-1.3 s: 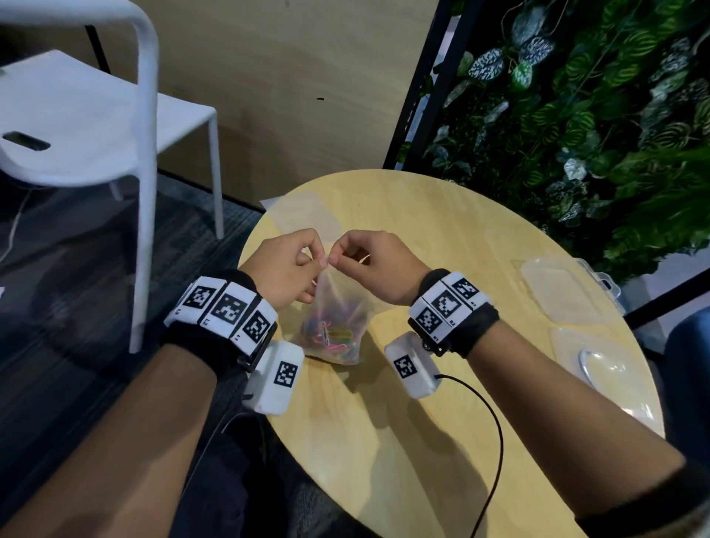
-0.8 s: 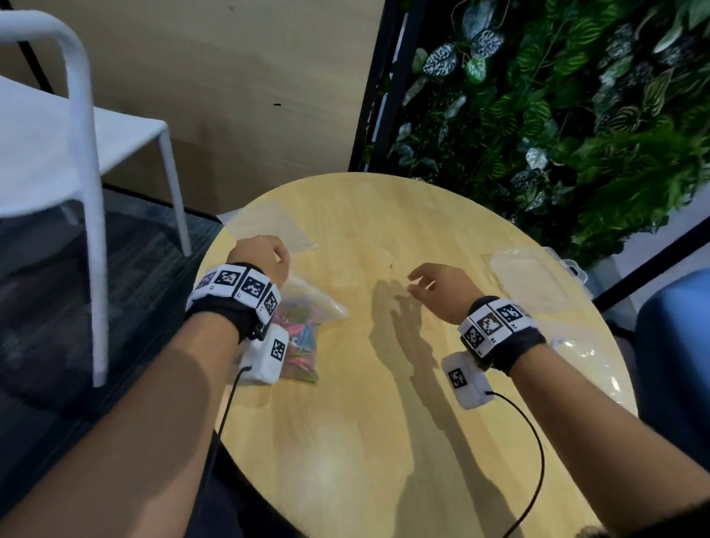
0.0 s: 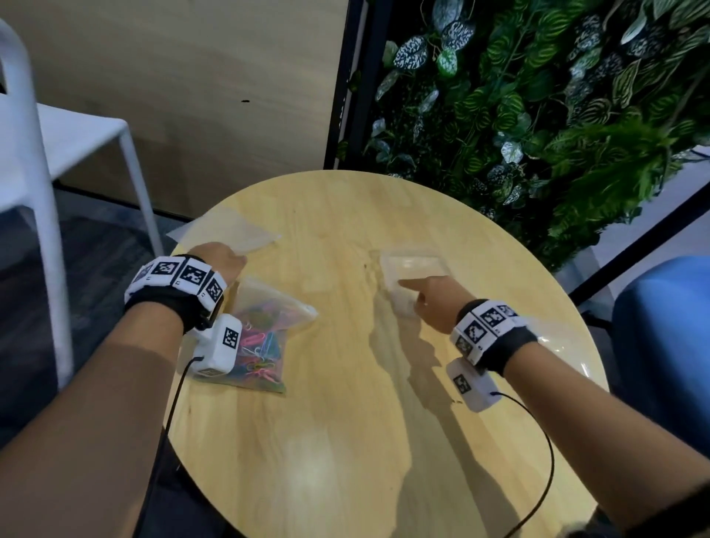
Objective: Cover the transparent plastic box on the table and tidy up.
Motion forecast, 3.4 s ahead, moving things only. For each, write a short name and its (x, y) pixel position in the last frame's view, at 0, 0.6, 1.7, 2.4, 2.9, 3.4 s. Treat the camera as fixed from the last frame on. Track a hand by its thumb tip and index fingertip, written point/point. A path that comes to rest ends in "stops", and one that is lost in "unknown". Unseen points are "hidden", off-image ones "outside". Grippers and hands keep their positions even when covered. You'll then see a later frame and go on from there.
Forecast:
empty transparent plastic bag: (222, 232) (421, 348) (407, 356) hidden hidden hidden
transparent plastic box: (414, 277) (398, 360) stops
transparent box lid with blue handle: (566, 349) (566, 349) (550, 341) (410, 341) stops
left hand: (242, 254)/(229, 269) (374, 355)/(401, 346) (390, 339)/(397, 311) (375, 331)/(369, 325) (367, 335)/(343, 306) (367, 335)/(356, 338)
right hand: (414, 297)/(405, 286) (428, 371)/(427, 328) (566, 336)/(593, 329) (426, 324)/(449, 289) (453, 336)/(460, 352) (446, 334)/(463, 353)

